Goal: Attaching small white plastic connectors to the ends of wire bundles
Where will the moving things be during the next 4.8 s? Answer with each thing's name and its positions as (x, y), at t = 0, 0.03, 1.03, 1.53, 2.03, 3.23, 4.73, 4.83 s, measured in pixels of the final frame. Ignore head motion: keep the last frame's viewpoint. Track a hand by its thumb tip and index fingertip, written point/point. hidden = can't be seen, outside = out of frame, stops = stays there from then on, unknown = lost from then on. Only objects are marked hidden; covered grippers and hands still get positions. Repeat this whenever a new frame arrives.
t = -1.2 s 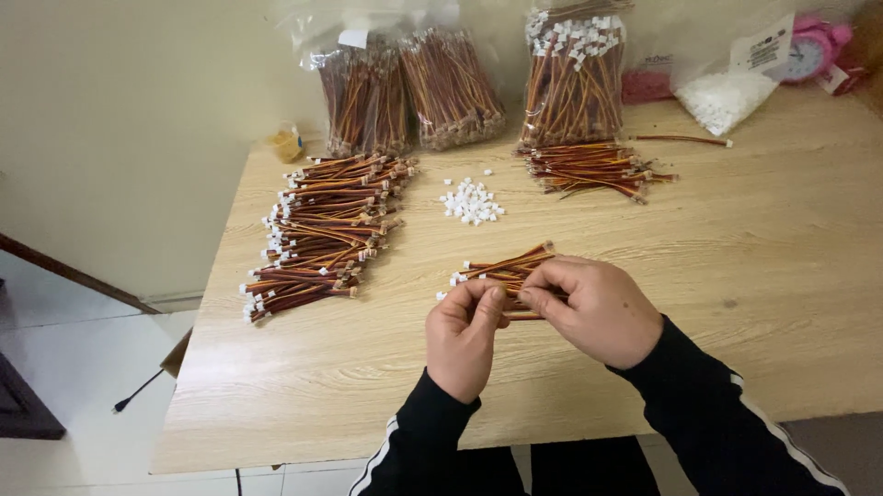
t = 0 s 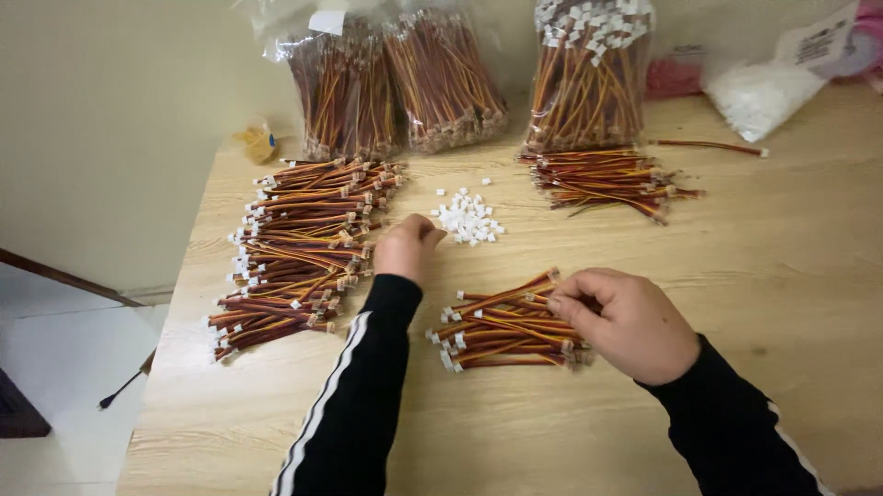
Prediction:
red, yellow and brown wire bundle: (555, 300) (553, 303) (537, 410) (536, 408) (537, 405) (534, 397) (537, 389) (537, 390)
left hand: (445, 234)/(432, 231) (445, 237)/(434, 233) (496, 400)/(505, 374) (496, 401)/(505, 377) (499, 401)/(505, 377) (498, 399)/(503, 374) (509, 387)/(516, 367) (509, 387)/(515, 365)
right hand: (558, 306)/(556, 308) (559, 308)/(556, 311) (543, 428)/(552, 439) (541, 423)/(550, 432) (545, 418)/(551, 424) (544, 403)/(546, 412) (547, 395)/(548, 401) (547, 392)/(550, 399)

